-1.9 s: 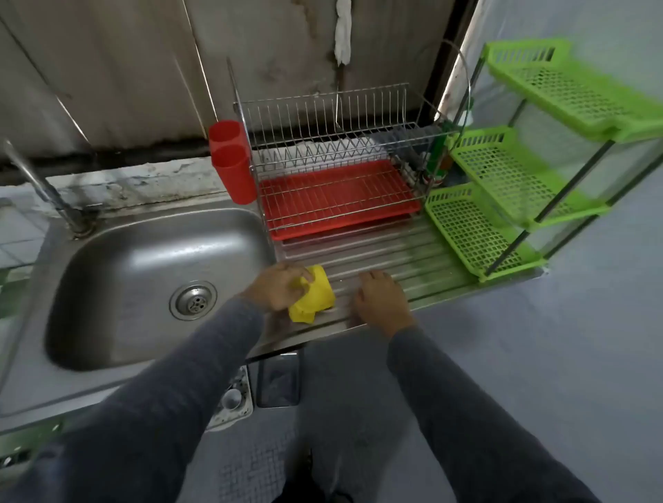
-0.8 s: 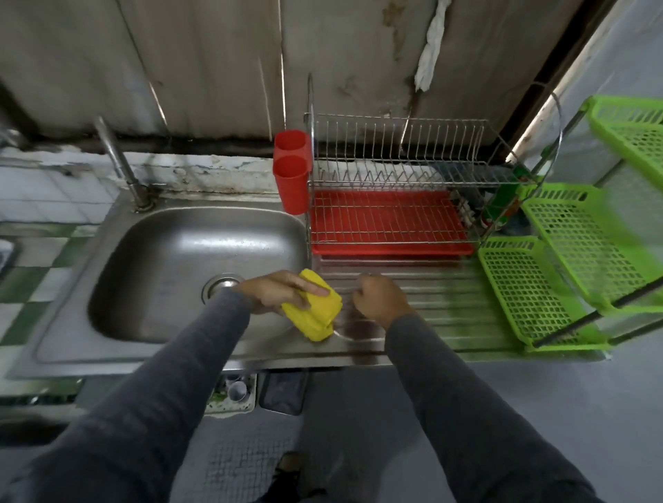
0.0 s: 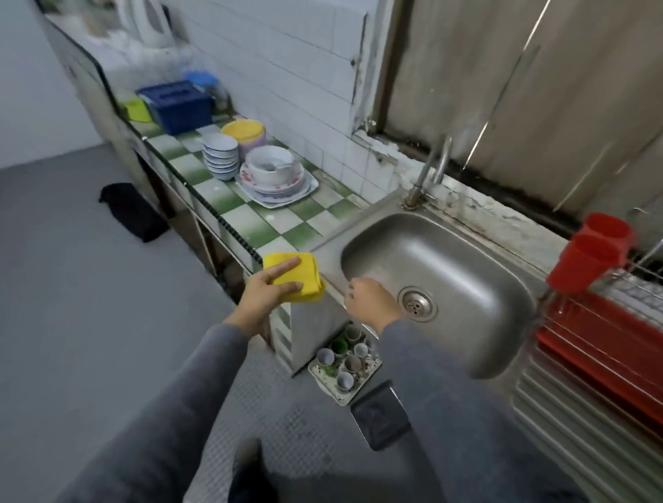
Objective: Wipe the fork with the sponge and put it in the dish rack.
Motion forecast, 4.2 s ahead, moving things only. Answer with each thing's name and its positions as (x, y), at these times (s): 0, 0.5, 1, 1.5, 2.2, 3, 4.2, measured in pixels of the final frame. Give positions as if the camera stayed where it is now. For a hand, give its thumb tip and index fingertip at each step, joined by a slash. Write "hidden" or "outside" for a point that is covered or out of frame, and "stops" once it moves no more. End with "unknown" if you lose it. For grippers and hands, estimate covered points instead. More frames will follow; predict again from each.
yellow sponge cloth: (293, 277) (218, 215) (214, 173) (231, 142) (248, 129) (253, 128) (249, 111)
metal fork: hidden hidden hidden hidden hidden (277, 169) (275, 135)
left hand: (304, 286)/(300, 259) (226, 222)/(224, 199) (219, 178)/(219, 162) (236, 147)/(238, 132) (247, 131)/(257, 125) (252, 130)/(261, 123) (248, 114)/(256, 103)
right hand: (352, 293)/(355, 295) (271, 238)/(276, 242) (259, 197)/(265, 201) (267, 162)/(267, 168) (273, 154)/(278, 156) (275, 166)/(277, 166) (271, 135)/(274, 133)

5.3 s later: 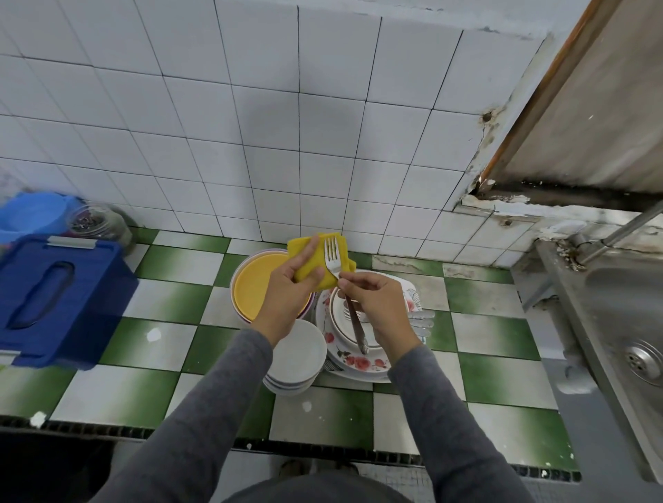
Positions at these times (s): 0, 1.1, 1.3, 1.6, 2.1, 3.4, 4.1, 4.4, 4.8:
yellow sponge cloth: (320, 260) (331, 264) (337, 267) (344, 278) (350, 284) (349, 270) (350, 275) stops
metal fork: (346, 295) (343, 279) (344, 280) (353, 271) (367, 260) (360, 268) (351, 277) (350, 280) (353, 273)
left hand: (323, 271)/(318, 237) (334, 271)/(329, 238) (334, 271)/(336, 240) (338, 279)/(347, 251) (346, 281)/(354, 253) (351, 271)/(353, 239) (347, 274)/(351, 244) stops
right hand: (339, 285)/(340, 276) (341, 262)/(345, 254) (342, 265)/(344, 243) (359, 249)/(359, 233) (377, 237)/(379, 221) (366, 242)/(365, 229) (350, 254)/(356, 224) (343, 254)/(348, 225) (356, 239)/(360, 225)

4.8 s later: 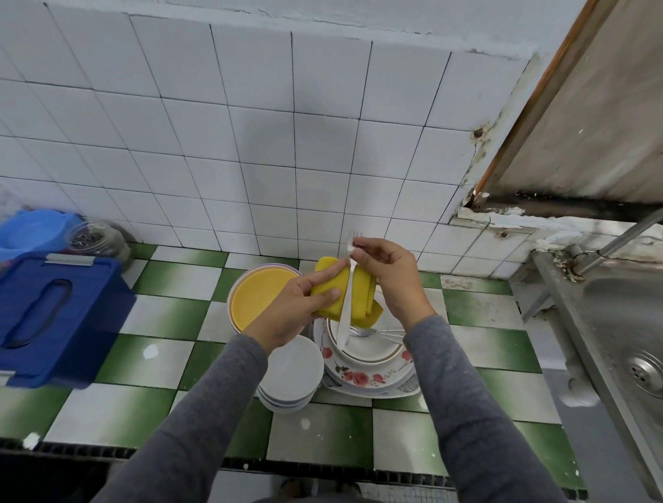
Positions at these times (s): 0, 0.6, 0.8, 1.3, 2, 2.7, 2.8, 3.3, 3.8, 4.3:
yellow sponge cloth: (346, 291) (350, 291) (352, 296) (349, 284) (341, 266) (331, 258) (331, 255) (331, 256) (320, 253) (333, 259)
metal fork: (349, 288) (359, 274) (365, 270) (361, 286) (359, 295) (354, 290) (357, 290) (363, 291) (362, 287) (344, 256)
left hand: (342, 290)/(347, 260) (344, 291)/(352, 261) (346, 293)/(354, 265) (347, 283)/(350, 254) (341, 267)/(338, 238) (331, 262)/(327, 233) (330, 260)/(325, 231) (329, 262)/(324, 232) (324, 257)/(313, 227) (341, 264)/(333, 229)
right hand: (352, 254)/(355, 241) (368, 241)/(374, 227) (376, 236)/(383, 223) (365, 252)/(369, 238) (355, 263)/(356, 249) (353, 283)/(350, 248) (355, 282)/(351, 245) (361, 284)/(352, 250) (360, 278)/(359, 238) (354, 267)/(341, 238)

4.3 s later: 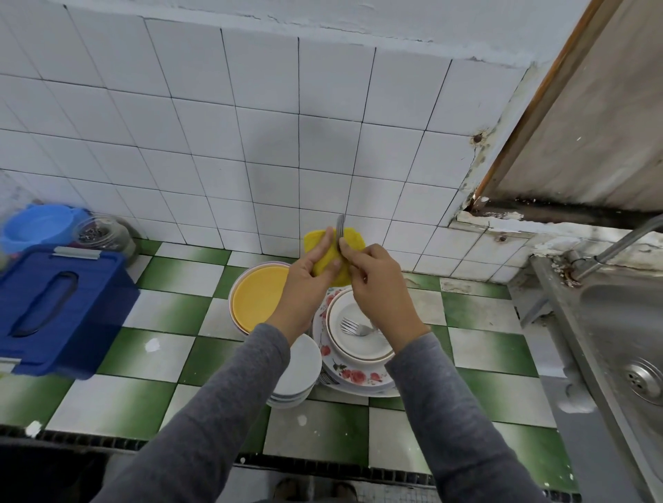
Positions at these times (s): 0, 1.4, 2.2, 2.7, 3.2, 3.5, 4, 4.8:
yellow sponge cloth: (333, 256) (329, 259) (320, 253) (331, 260) (469, 302) (655, 397) outside outside
metal fork: (344, 254) (353, 283) (355, 295) (357, 284) (509, 340) outside outside outside
left hand: (340, 262)/(334, 228) (330, 266)/(332, 234) (320, 259)/(323, 227) (333, 265)/(337, 234) (466, 304)/(482, 270) (648, 401)/outside outside outside
right hand: (353, 265)/(341, 236) (345, 275)/(345, 246) (341, 285)/(335, 261) (350, 274)/(355, 247) (510, 329)/(527, 304) outside outside outside

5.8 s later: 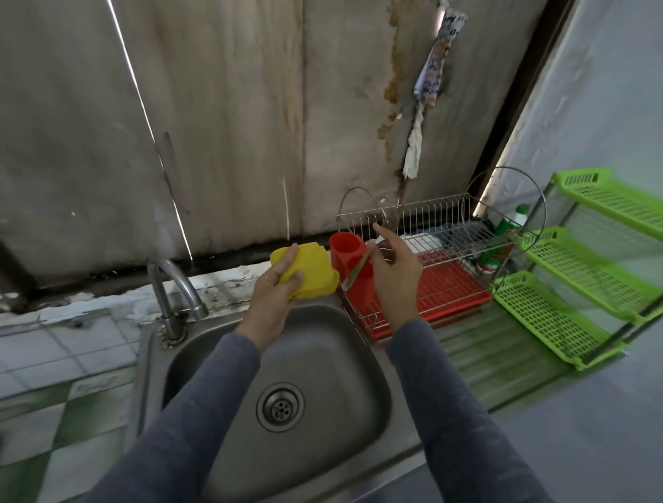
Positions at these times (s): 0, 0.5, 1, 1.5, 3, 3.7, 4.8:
yellow sponge cloth: (305, 271) (310, 265) (312, 284) (294, 335) outside outside outside
metal fork: (367, 256) (373, 252) (374, 274) hidden hidden hidden hidden
left hand: (303, 271)/(296, 244) (308, 267)/(303, 241) (310, 286)/(305, 260) (293, 342)/(283, 311) outside outside outside
right hand: (372, 244)/(375, 225) (374, 244)/(378, 225) (363, 277)/(365, 259) (362, 310)/(364, 296) outside outside outside

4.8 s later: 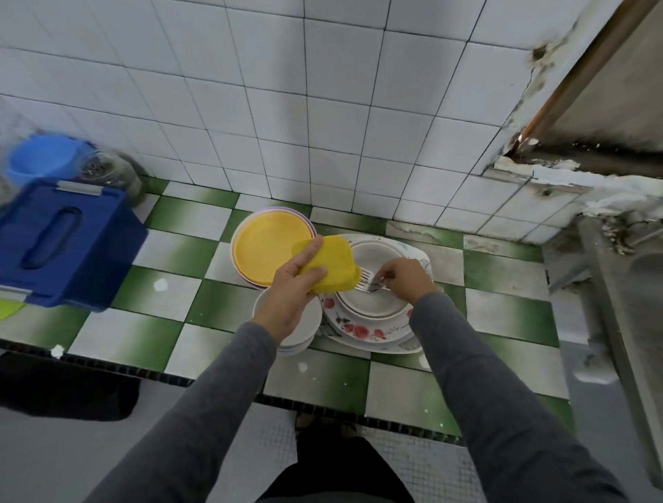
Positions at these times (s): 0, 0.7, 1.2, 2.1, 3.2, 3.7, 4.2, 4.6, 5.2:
yellow sponge cloth: (326, 263) (322, 255) (315, 241) (317, 218) (312, 214) (314, 219) (323, 235) stops
metal fork: (390, 287) (401, 264) (375, 246) (341, 250) (337, 239) (325, 231) (348, 213) (357, 206) (344, 227)
left hand: (326, 269)/(324, 239) (321, 261)/(314, 231) (315, 249)/(309, 213) (320, 229)/(320, 186) (318, 230)/(317, 185) (316, 227)/(317, 186) (314, 239)/(329, 203) (317, 241)/(332, 204) (320, 241)/(334, 205)
right hand: (388, 281)/(374, 282) (394, 265)/(388, 251) (375, 245)/(375, 226) (340, 240)/(336, 224) (334, 226)/(333, 207) (326, 214)/(332, 193) (349, 203)/(361, 165) (360, 194)/(372, 155) (348, 214)/(357, 176)

